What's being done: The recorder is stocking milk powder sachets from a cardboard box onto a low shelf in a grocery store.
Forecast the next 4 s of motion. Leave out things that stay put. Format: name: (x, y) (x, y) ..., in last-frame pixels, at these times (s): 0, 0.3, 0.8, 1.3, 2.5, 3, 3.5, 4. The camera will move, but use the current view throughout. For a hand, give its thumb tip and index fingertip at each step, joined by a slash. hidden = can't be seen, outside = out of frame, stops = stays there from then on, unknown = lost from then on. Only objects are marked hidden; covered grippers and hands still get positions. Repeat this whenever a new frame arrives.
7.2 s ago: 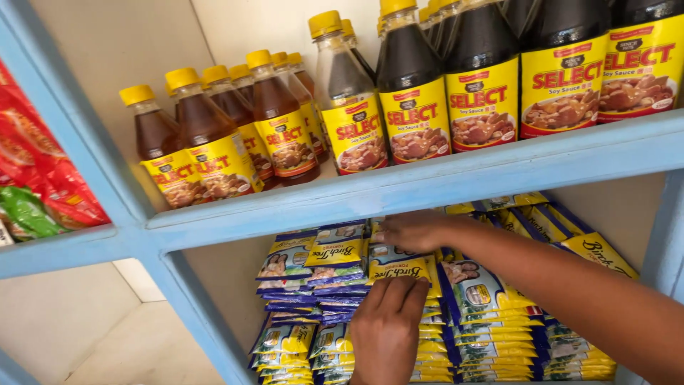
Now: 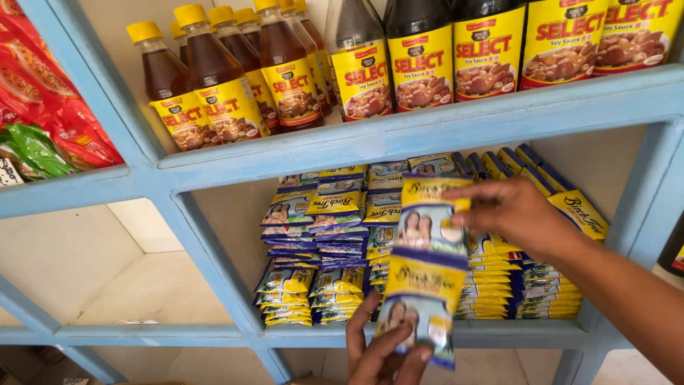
yellow and blue Birch Tree sachet strip: (427, 265) (400, 204) (390, 203) (390, 202) (390, 203) (391, 191) stops
right hand: (454, 222)/(441, 201) (423, 163)/(421, 150) (373, 184)/(373, 178) (373, 184)/(375, 176) (370, 186)/(374, 174) (375, 328)/(352, 273) outside outside

